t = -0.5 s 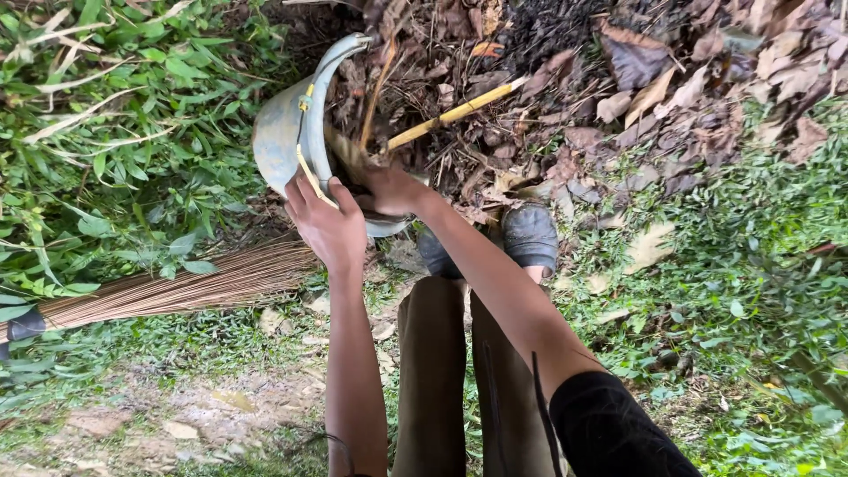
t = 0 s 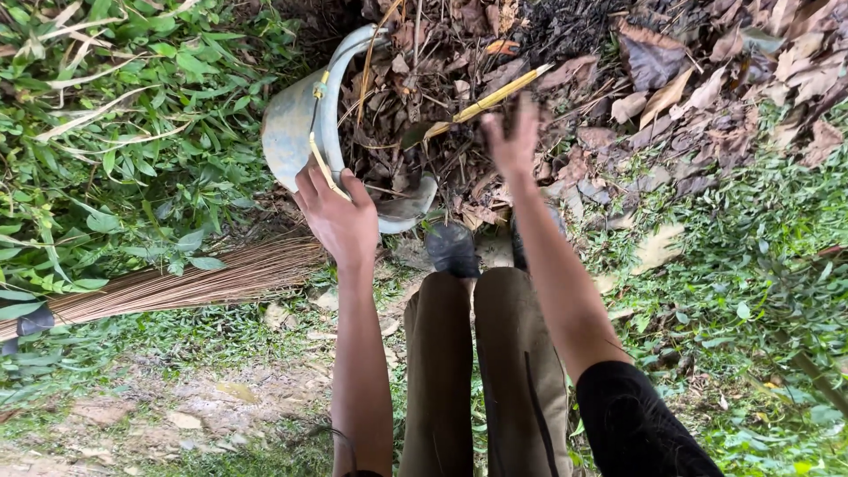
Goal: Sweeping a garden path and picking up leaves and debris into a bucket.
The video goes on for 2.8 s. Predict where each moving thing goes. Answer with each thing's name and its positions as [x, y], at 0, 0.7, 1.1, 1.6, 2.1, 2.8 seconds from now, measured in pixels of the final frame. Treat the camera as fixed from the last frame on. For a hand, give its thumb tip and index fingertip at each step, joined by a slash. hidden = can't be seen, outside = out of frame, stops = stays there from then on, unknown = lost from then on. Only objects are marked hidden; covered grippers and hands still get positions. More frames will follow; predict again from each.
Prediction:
pale green plastic bucket: [325, 133] [320, 163] [311, 210] [287, 199] [273, 210] [258, 210]
bunch of dead leaves and twigs: [424, 119] [365, 142] [335, 210] [365, 182] [313, 192] [290, 196]
left hand: [345, 176]/[315, 156] [308, 218]/[290, 215] [275, 272]/[273, 279] [303, 245]/[284, 245] [282, 250]/[273, 254] [275, 244]/[257, 244]
right hand: [487, 119]/[523, 85] [340, 204]/[325, 158] [406, 260]/[387, 235] [442, 174]/[489, 173] [353, 231]/[333, 199] [307, 246]/[289, 226]

